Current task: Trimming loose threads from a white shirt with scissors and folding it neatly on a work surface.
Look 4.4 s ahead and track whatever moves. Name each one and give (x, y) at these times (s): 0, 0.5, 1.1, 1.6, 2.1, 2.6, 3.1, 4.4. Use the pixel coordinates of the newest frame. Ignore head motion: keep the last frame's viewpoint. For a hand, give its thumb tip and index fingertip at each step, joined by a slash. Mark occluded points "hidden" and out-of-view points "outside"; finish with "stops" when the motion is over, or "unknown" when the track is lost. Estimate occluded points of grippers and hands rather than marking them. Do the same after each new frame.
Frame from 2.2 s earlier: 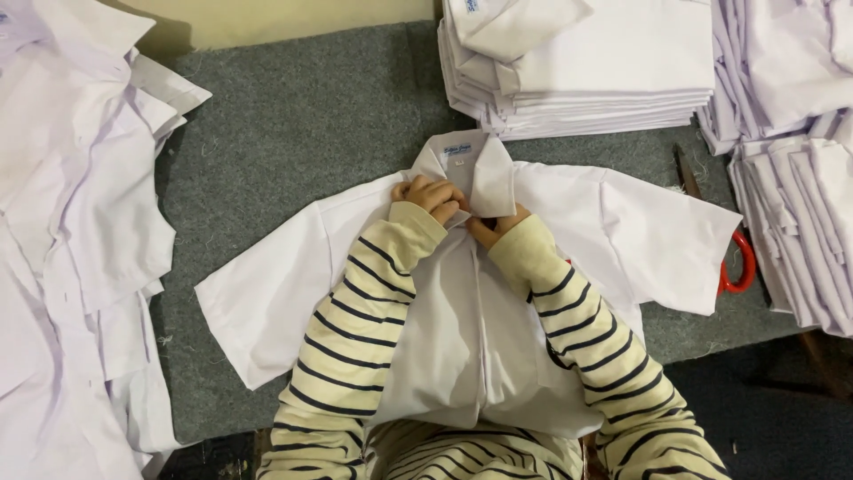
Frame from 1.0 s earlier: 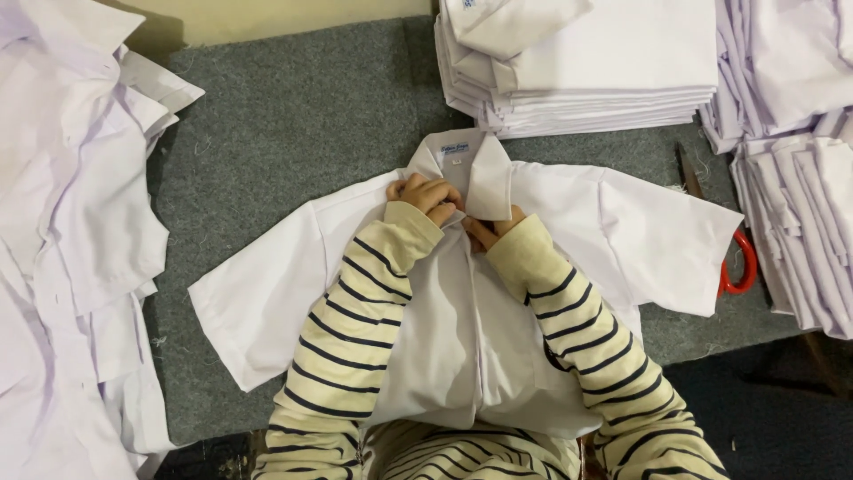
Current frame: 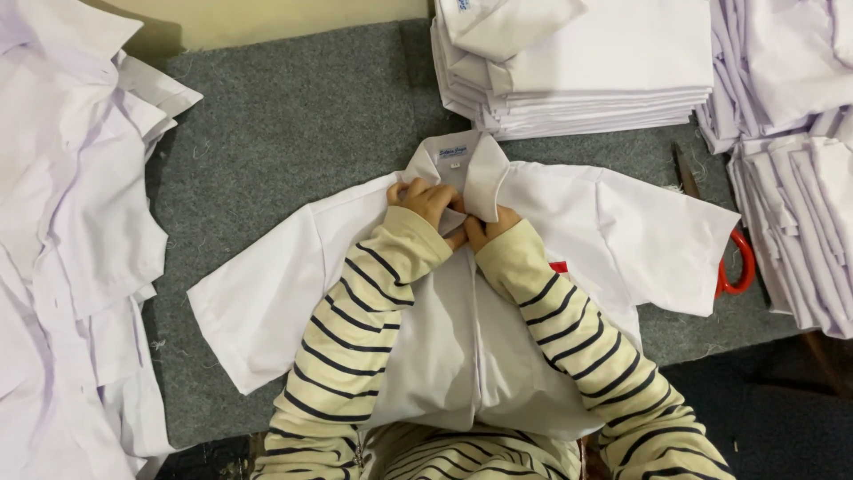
left hand: (465, 234)/(455, 210) (470, 231)/(452, 211) (463, 228)/(443, 203) (464, 216)/(455, 216) (453, 215)/(454, 216) (448, 227)/(451, 209) (454, 218)/(452, 210) (451, 220)/(455, 203)
right hand: (469, 220)/(471, 220) (473, 217)/(474, 219) (472, 218)/(470, 203) (465, 225)/(481, 224) (464, 227)/(483, 225) (464, 224)/(484, 227) (466, 225)/(484, 225) (456, 224)/(472, 228)

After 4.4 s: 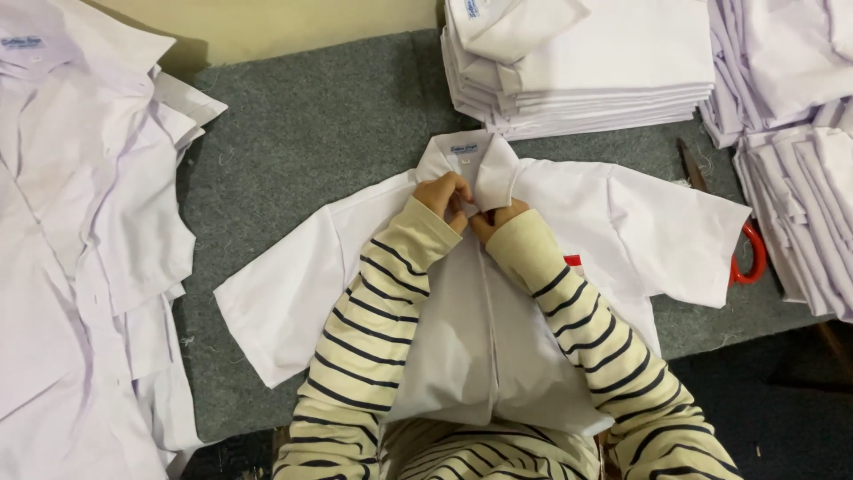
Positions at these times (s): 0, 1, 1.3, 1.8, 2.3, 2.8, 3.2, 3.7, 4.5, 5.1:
left hand: (463, 215)/(466, 197) (460, 215)/(464, 197) (467, 222)/(468, 195) (474, 217)/(464, 205) (468, 219)/(464, 205) (470, 213)/(462, 206) (465, 213)/(461, 203) (464, 219)/(460, 205) (466, 214)/(458, 204) (450, 199)/(457, 202)
right hand: (468, 217)/(483, 222) (472, 209)/(476, 206) (484, 213)/(486, 217) (490, 214)/(488, 208) (474, 217)/(483, 203) (474, 217)/(482, 202) (475, 215)/(482, 202) (473, 217)/(481, 204) (472, 220)/(474, 209) (454, 220)/(473, 213)

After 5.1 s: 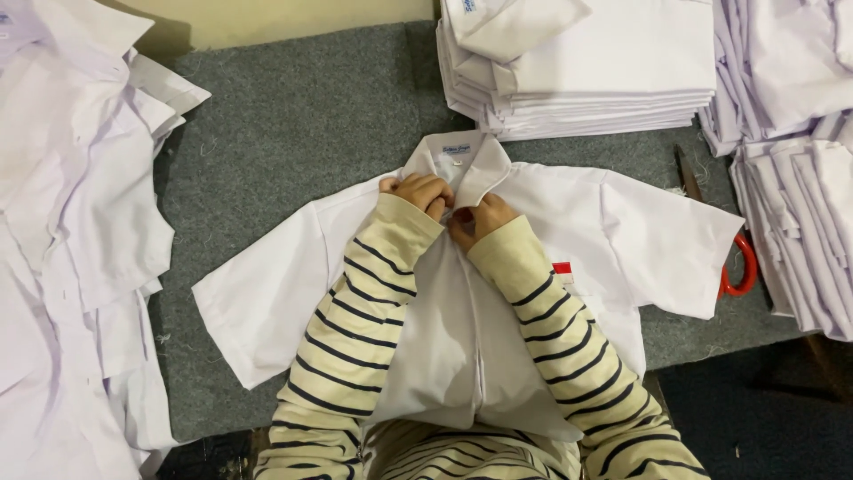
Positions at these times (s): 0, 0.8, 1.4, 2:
left hand: (441, 201)/(448, 205) (455, 219)/(449, 209) (451, 224)/(447, 209) (467, 204)/(450, 205)
right hand: (444, 224)/(464, 216) (456, 230)/(471, 215) (458, 223)/(473, 209) (504, 182)/(501, 186)

